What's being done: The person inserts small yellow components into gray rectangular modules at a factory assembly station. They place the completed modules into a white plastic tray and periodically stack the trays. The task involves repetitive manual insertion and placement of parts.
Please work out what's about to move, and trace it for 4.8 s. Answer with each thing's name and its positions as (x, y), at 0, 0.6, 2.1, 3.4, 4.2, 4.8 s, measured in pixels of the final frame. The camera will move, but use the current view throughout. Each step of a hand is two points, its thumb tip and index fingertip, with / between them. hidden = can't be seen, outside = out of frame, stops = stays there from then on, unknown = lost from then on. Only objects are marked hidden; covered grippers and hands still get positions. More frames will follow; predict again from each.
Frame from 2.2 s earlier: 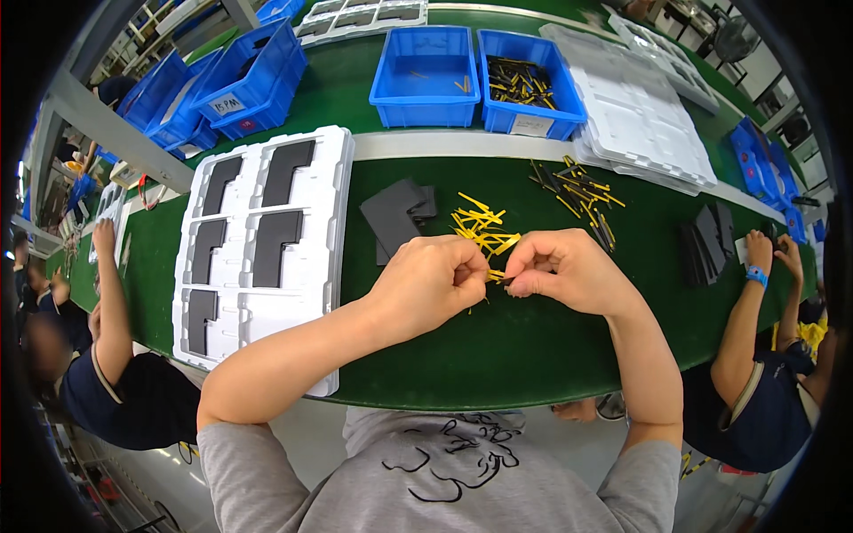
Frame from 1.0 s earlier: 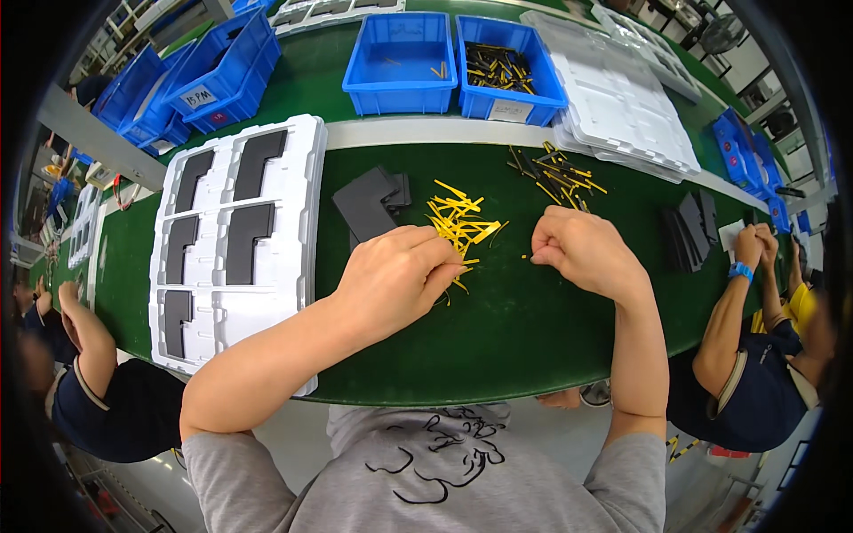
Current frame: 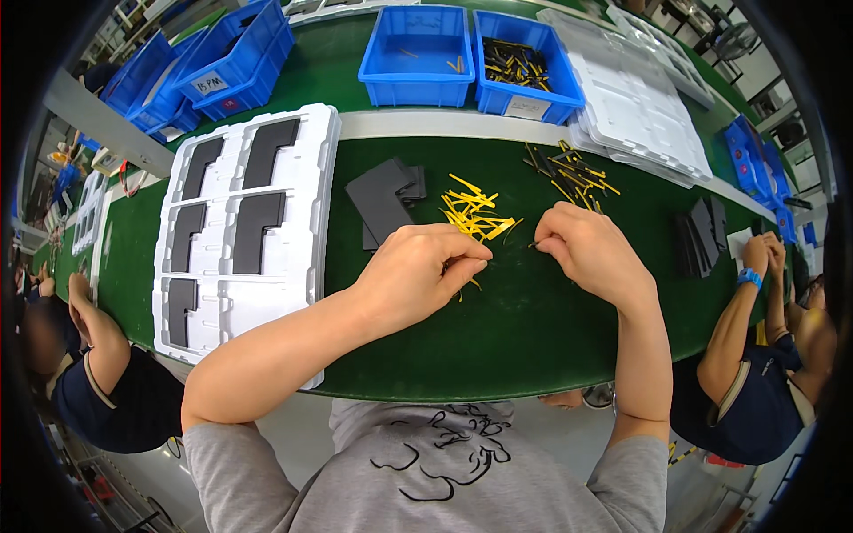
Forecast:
stack of gray L-shaped modules: (696, 244) (696, 244) (696, 244) (693, 242) (469, 371) (467, 362)
gray L-shaped module: hidden hidden hidden hidden (468, 327) (453, 219)
thin black strip with yellow backing: (533, 244) (521, 246) (498, 260) hidden hidden hidden
left hand: (475, 263)/(479, 257) (477, 264)/(484, 253) (480, 266)/(480, 259) (462, 256)/(464, 254) (455, 341)/(413, 325) (439, 200)/(436, 186)
right hand: (548, 241)/(552, 239) (541, 246)/(538, 239) (508, 266)/(507, 254) (708, 232)/(703, 237) (497, 329)/(497, 330) (493, 166)/(489, 158)

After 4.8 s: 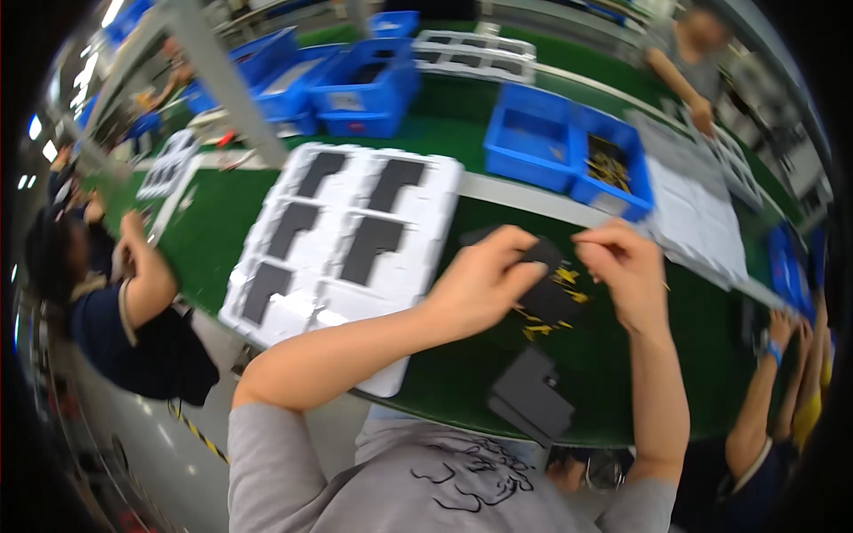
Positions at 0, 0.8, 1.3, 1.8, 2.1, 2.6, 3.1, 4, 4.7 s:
gray L-shaped module: (545, 284) (538, 294) (539, 293) (527, 280) (522, 297) (344, 297) (344, 317) (357, 325) (357, 325)
white plastic tray: (693, 200) (693, 200) (693, 200) (693, 200) (693, 200) (693, 200) (693, 200) (693, 187) (683, 180)
left hand: (540, 267)/(537, 255) (532, 285)/(527, 272) (533, 275)/(528, 265) (521, 249)/(528, 218) (517, 260)/(530, 234) (332, 269)/(343, 237) (343, 292)/(342, 277) (329, 286)/(330, 279) (351, 301)/(354, 291)
right hand: (585, 249)/(582, 242) (546, 273)/(548, 264) (552, 253)/(551, 268) (555, 260)/(544, 250) (547, 271)/(545, 263) (617, 325)/(630, 318) (610, 306)/(616, 299) (697, 247)/(702, 232) (712, 225)/(720, 208)

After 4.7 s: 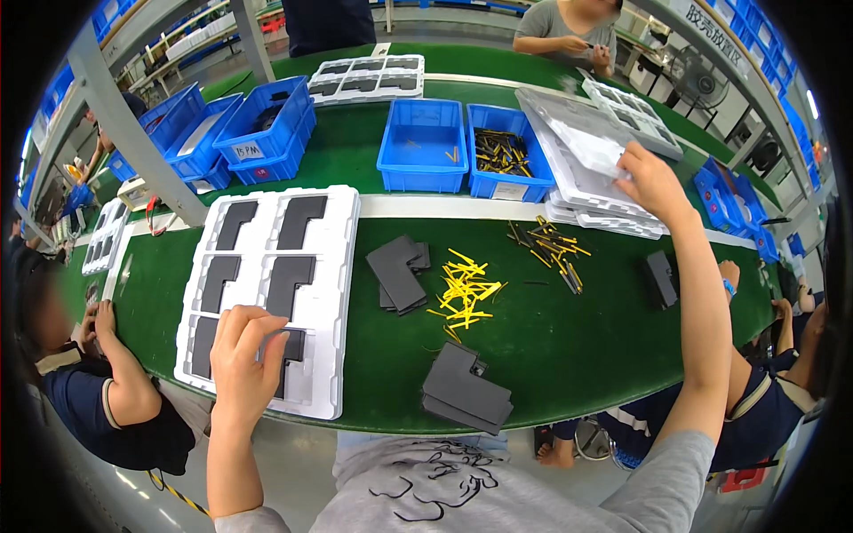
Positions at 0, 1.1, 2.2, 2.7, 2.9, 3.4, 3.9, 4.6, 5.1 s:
gray L-shaped module: (465, 386) (465, 386) (465, 386) (463, 354) (473, 358) (432, 295) (433, 299) (433, 304) (421, 302)
white plastic tray: (586, 149) (261, 308) (264, 289) stops
left hand: (277, 336)/(277, 326) (164, 341)/(166, 312) (430, 385)/(455, 309) (454, 376)/(455, 331) (466, 341)/(459, 311) (426, 279)/(414, 274) (431, 281)/(417, 277) (427, 282)/(423, 267) (412, 264)/(419, 246)
right hand: (623, 183)/(627, 165) (517, 224)/(509, 199) (467, 260)/(464, 257) (473, 258)/(472, 253) (469, 252)/(466, 243) (446, 266)/(441, 261) (445, 271)/(441, 266) (443, 268)/(446, 275) (448, 278)/(438, 265)

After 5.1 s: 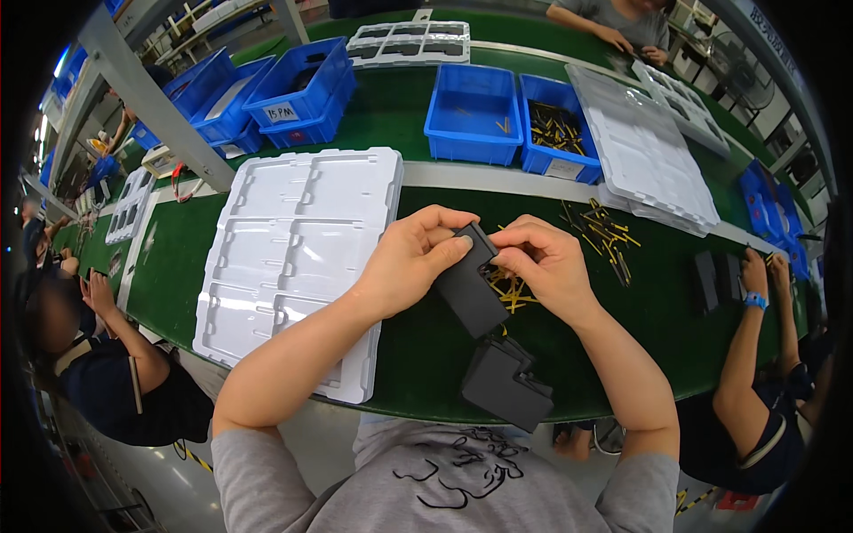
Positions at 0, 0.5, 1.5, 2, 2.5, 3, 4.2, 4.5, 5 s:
gray L-shaped module: (471, 284) (315, 191) (333, 186) stops
gray L-shaped module: (505, 384) (505, 384) (502, 382) (492, 280) (494, 279) (493, 284) (389, 190) (251, 189) (274, 180)
thin black strip with yellow backing: hidden hidden (535, 254) (518, 241) (499, 241) (496, 244) hidden hidden hidden
left hand: (462, 240)/(469, 221) (322, 164)/(318, 152) (472, 402)/(512, 331) (485, 255)/(481, 252) (488, 264)/(476, 256) (489, 267)/(478, 255) (359, 178)/(363, 136) (243, 168)/(239, 164) (265, 165)/(255, 162)
right hand: (498, 259)/(489, 243) (582, 273)/(587, 264) (549, 258)/(545, 249) (523, 247)/(517, 235) (506, 250)/(502, 240) (504, 251)/(503, 247) (591, 242)/(597, 235) (590, 239)/(594, 239) (585, 236)/(585, 229)

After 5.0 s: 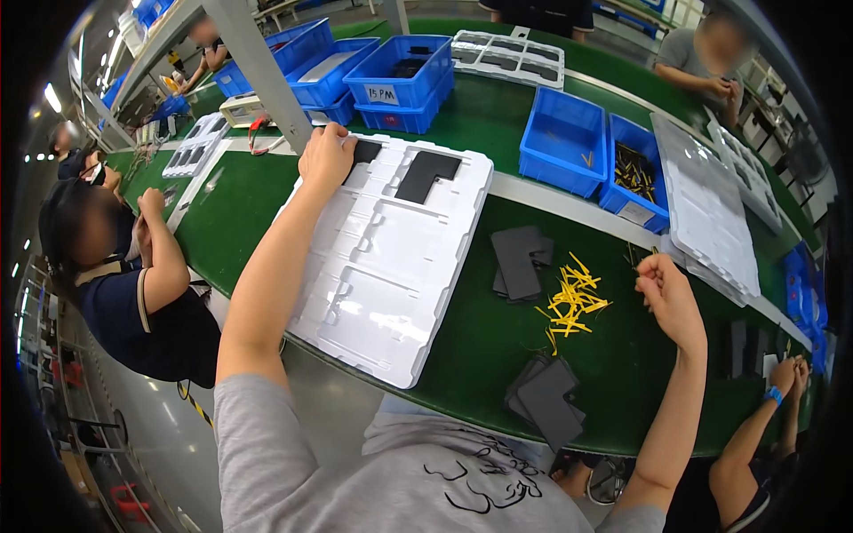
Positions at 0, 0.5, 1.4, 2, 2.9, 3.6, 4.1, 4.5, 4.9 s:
gray L-shaped module: (549, 400) (549, 400) (549, 400) (561, 302) (561, 310) (546, 304) (403, 180) (307, 219) (329, 200)
thin black strip with yellow backing: (636, 266) (568, 287) (612, 263) (600, 268) (578, 272) hidden hidden hidden hidden
left hand: (351, 140)/(341, 134) (545, 283)/(547, 273) (530, 388)/(568, 344) (565, 284)/(561, 273) (565, 293)/(560, 277) (551, 270)/(562, 245) (393, 150)/(402, 128) (309, 189)/(306, 186) (317, 185)/(310, 171)
right hand: (641, 280)/(642, 274) (585, 301)/(583, 290) (611, 274)/(611, 255) (600, 277)/(599, 264) (582, 278)/(580, 284) (576, 284)/(578, 280) (638, 287)/(648, 283) (660, 284)/(663, 283) (654, 292)/(653, 287)

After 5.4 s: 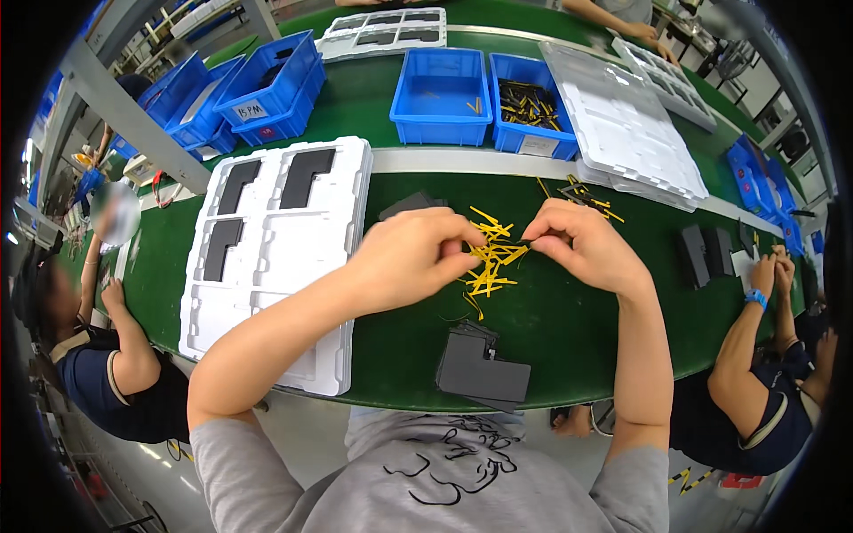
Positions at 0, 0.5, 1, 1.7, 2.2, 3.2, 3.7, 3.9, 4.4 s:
gray L-shaped module: (480, 369) (480, 369) (481, 372) (482, 263) (483, 268) (477, 267) (246, 236) (203, 312) (217, 307)
thin black strip with yellow backing: (508, 244) (503, 258) (518, 215) (491, 224) (484, 228) hidden hidden hidden hidden
thin black strip with yellow backing: hidden hidden hidden hidden hidden hidden hidden (548, 223) (517, 234)
left hand: (463, 255)/(466, 244) (483, 255)/(482, 254) (447, 392)/(479, 324) (473, 243)/(466, 235) (478, 249)/(468, 240) (475, 223)/(486, 201) (239, 211)/(246, 172) (193, 283)/(192, 279) (200, 296)/(192, 284)
right hand: (539, 243)/(534, 236) (517, 254)/(514, 250) (531, 224)/(516, 206) (500, 230)/(496, 222) (491, 234)/(490, 230) (512, 233)/(509, 226) (556, 248)/(561, 243) (554, 226)/(553, 224) (523, 245)/(509, 230)

